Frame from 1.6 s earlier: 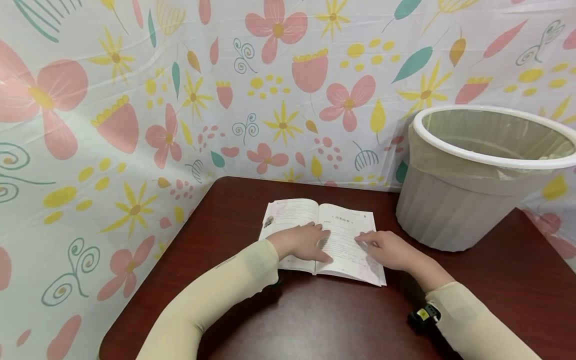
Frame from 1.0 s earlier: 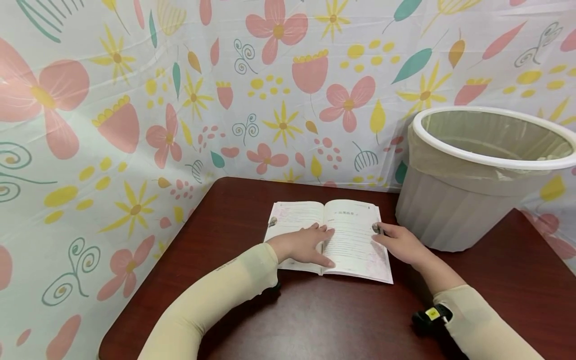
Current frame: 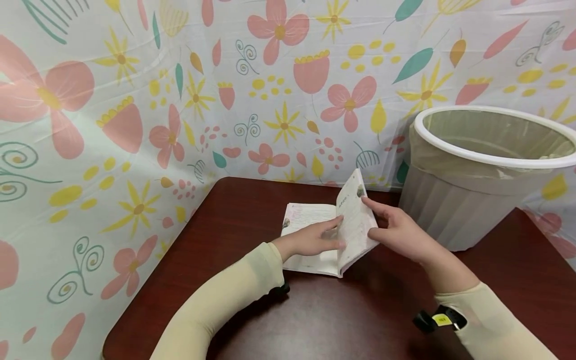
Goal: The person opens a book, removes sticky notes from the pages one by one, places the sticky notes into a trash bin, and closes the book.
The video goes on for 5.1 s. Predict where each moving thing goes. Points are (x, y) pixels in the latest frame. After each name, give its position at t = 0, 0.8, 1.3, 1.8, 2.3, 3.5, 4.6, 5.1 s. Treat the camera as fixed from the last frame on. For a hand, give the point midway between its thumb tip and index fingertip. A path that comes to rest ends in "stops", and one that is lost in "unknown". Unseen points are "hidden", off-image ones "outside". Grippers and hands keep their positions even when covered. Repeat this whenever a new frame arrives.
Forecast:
paperback book: (335, 232) (318, 233) (319, 236) (320, 236) (318, 237) (318, 236) (382, 222) (364, 235)
left hand: (354, 229) (310, 211) (296, 216) (298, 218) (316, 224) (321, 230) (284, 209) (263, 203)
right hand: (373, 214) (312, 230) (300, 256) (304, 265) (344, 221) (349, 220) (393, 188) (348, 206)

